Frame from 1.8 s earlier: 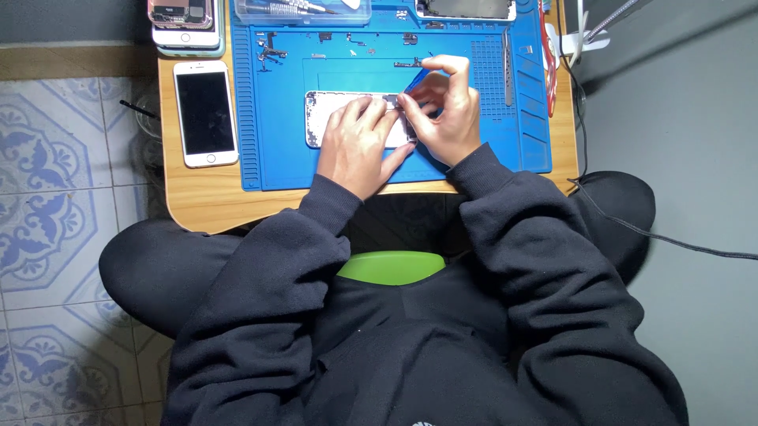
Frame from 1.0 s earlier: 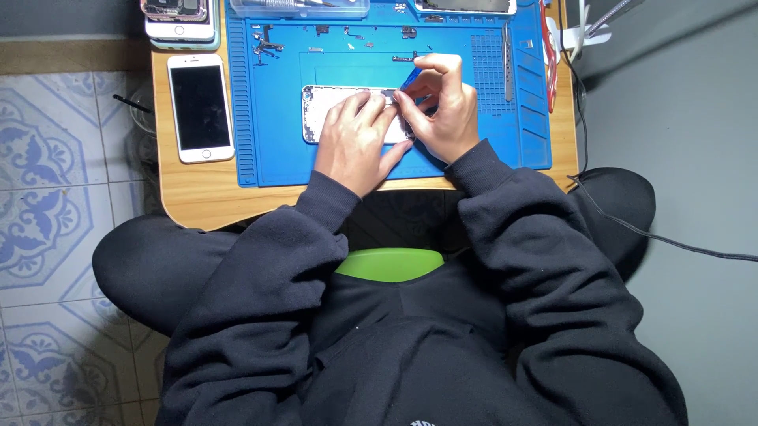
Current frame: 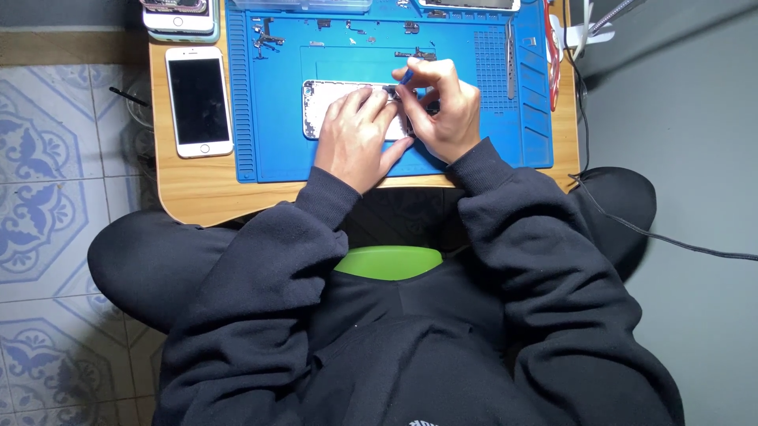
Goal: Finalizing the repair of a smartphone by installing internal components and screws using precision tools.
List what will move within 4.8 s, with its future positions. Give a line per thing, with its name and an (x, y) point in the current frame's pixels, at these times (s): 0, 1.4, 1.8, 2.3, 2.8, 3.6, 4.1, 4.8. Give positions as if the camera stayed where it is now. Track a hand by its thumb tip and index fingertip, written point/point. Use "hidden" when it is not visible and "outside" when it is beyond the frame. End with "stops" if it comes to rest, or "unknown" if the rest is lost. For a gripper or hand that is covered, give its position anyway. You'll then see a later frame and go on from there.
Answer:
right hand: (399, 88)/(408, 61) (395, 80)/(398, 78) (397, 74)/(400, 60) (395, 81)/(400, 76) (397, 82)/(393, 67) (399, 81)/(394, 66) (397, 81)/(398, 65) (401, 74)/(400, 61)

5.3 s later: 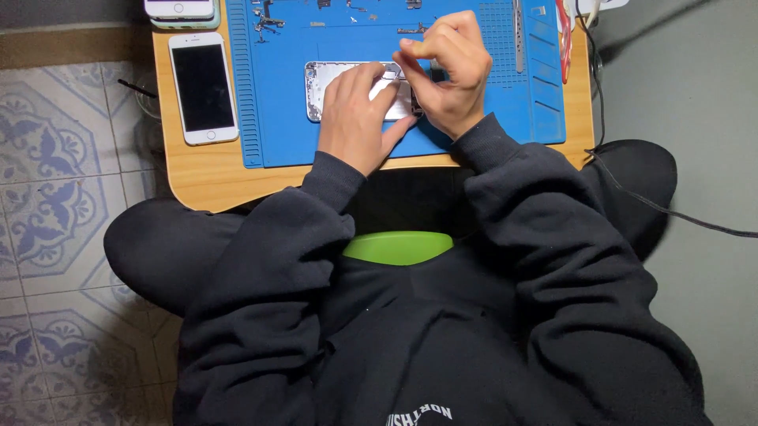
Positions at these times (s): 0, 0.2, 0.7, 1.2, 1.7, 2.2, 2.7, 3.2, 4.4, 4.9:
blue precision screwdriver: (404, 54) (401, 48) (402, 53) (403, 58) (400, 57) (438, 38) (418, 70) (423, 63) (423, 74) (412, 75)
left hand: (410, 115)/(393, 86) (407, 115)/(394, 84) (408, 115)/(394, 85) (410, 114)/(395, 92) (409, 113)/(394, 92) (411, 115)/(395, 83) (409, 114)/(396, 83) (400, 122)/(394, 81) (380, 70)/(374, 71) (380, 70)/(377, 74)
right hand: (394, 57)/(403, 56) (400, 53)/(396, 39) (397, 56)/(398, 50) (389, 61)/(402, 62) (391, 63)/(398, 57) (438, 40)/(434, 22) (408, 73)/(405, 66) (404, 78)/(396, 74) (409, 76)/(404, 69) (407, 74)/(410, 67)

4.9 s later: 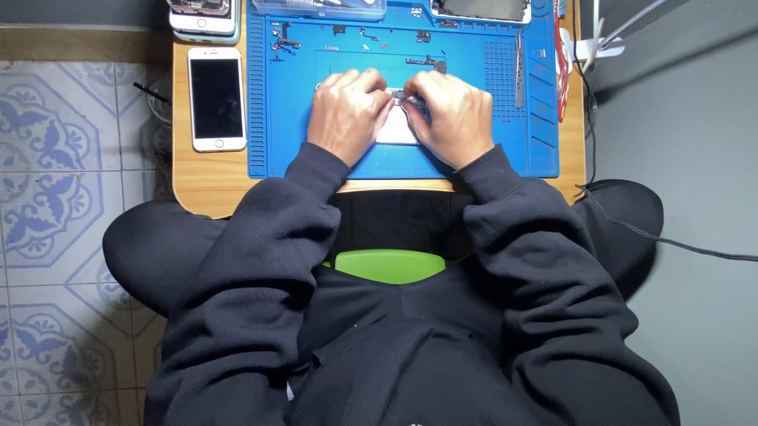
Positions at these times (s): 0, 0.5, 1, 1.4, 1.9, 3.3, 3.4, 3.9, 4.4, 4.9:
blue precision screwdriver: (416, 101) (436, 75) outside outside outside hidden hidden hidden hidden hidden
right hand: (411, 99)/(414, 92) (431, 81)/(411, 65) outside outside outside (478, 64)/(480, 64) (481, 62)/(481, 67) (486, 54)/(497, 36) (465, 60)/(478, 47) (468, 68)/(476, 63)

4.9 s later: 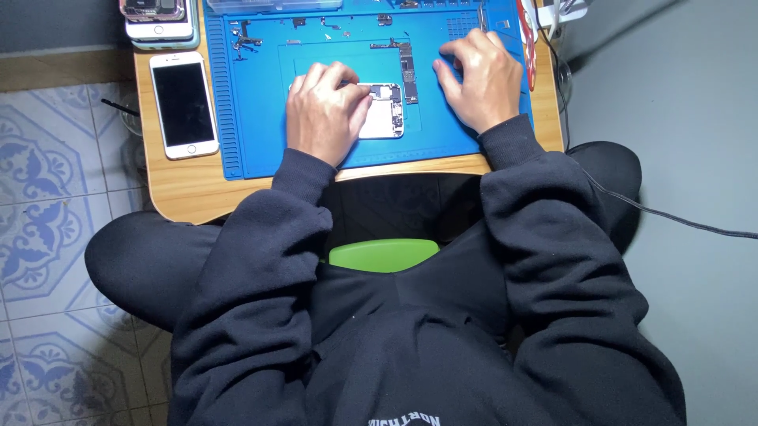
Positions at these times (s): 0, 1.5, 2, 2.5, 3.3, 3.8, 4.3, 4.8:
metal tweezers: (483, 20) (488, 44) (484, 48) (484, 51) (502, 33) (514, 8) (490, 14) (489, 16)
right hand: (442, 58)/(449, 53) (492, 53)/(508, 57) (492, 58)/(503, 66) (494, 65)/(498, 63) (494, 31)/(494, 27) (493, 6)/(496, 9) (470, 13)/(474, 19) (467, 15)/(471, 21)

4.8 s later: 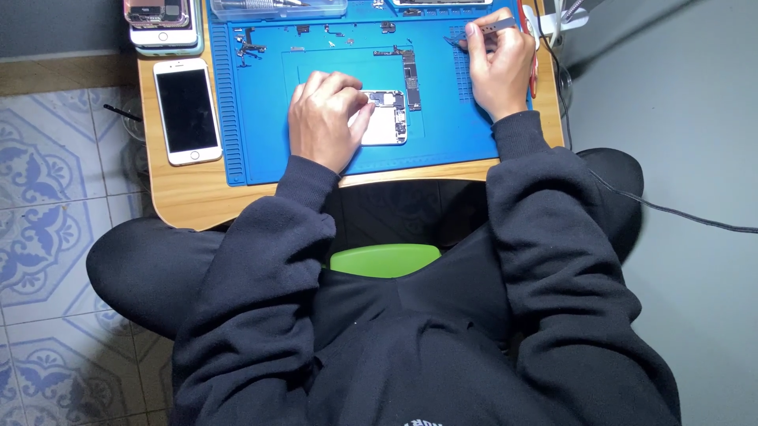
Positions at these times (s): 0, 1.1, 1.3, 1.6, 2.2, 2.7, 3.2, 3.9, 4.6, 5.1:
metal tweezers: (491, 27) (435, 80) (435, 81) (452, 68) (437, 96) (424, 119) (422, 122) (425, 117) (431, 101) (439, 86)
left hand: (365, 97)/(359, 103) (374, 114)/(377, 111) (375, 112)/(377, 110) (377, 102)/(371, 102) (363, 95)/(365, 97) (369, 101)/(365, 107) (371, 103)/(365, 103) (373, 103)/(368, 98) stops
right hand: (468, 23)/(472, 29) (415, 88)/(420, 89) (416, 87)/(420, 89) (435, 70)/(434, 73) (406, 101)/(405, 91) (395, 113)/(393, 111) (396, 114)/(393, 112) (396, 116)/(393, 110) (398, 107)/(398, 99) (403, 101)/(406, 89)

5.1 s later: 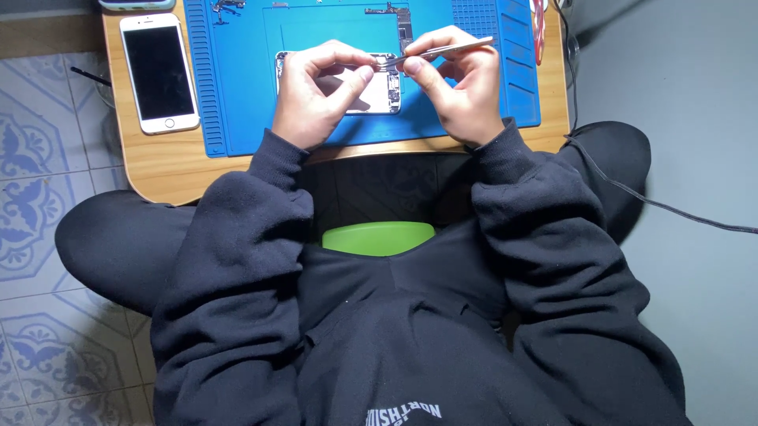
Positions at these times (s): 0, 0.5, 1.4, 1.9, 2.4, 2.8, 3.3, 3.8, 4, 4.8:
metal tweezers: (444, 50) (443, 51) (442, 50) (429, 72) (428, 78) (429, 76) (441, 62) (420, 49) (418, 51) (412, 55)
left hand: (367, 73)/(372, 65) (371, 75)/(369, 71) (370, 74)/(369, 68) (367, 69)/(369, 65) (363, 69)/(363, 67) (365, 68)/(363, 68) (362, 57)/(360, 56) (356, 62)/(354, 64) stops
right hand: (405, 67)/(407, 54) (409, 67)/(412, 52) (407, 66)/(410, 51) (397, 77)/(395, 70) (397, 82)/(393, 72) (395, 79)/(394, 70) (403, 67)/(402, 60) (393, 52)/(390, 48) (391, 54)/(388, 49) (389, 60)/(387, 54)

